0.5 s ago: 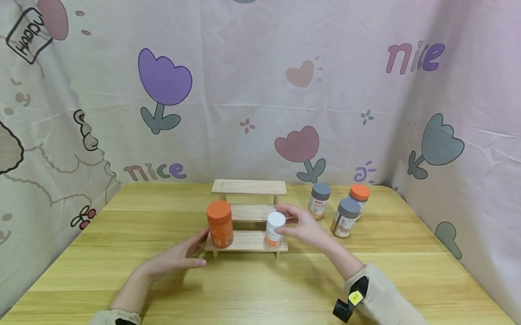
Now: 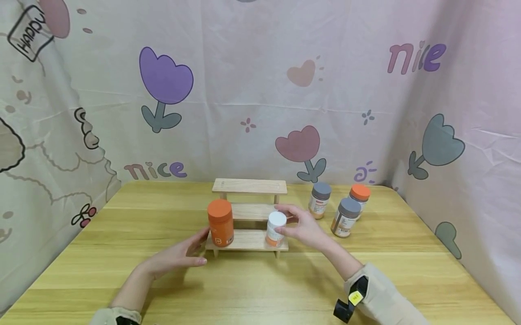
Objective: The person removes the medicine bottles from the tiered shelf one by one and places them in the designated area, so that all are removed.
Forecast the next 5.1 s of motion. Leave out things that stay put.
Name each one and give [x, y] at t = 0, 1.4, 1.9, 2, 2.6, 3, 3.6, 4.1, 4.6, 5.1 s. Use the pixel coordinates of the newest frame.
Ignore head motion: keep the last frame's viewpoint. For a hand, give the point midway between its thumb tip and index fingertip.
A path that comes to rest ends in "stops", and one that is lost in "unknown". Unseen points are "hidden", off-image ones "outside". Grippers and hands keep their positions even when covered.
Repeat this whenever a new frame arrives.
small white medicine bottle: [276, 229] [292, 226] [307, 226] [312, 227] [330, 236] [332, 241] stops
right hand: [270, 219] [289, 217] [304, 218] [309, 218] [328, 228] [330, 233] [329, 236] [330, 231] [326, 215] [297, 199]

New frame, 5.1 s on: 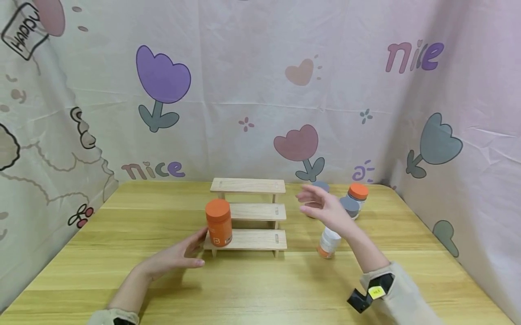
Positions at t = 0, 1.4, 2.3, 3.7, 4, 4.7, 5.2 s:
large orange medicine bottle: [219, 223] [218, 224] [223, 221] [290, 209] [309, 205] [362, 203] [382, 217]
right hand: [295, 198] [209, 211] [213, 206] [287, 195] [309, 190] [367, 189] [390, 205]

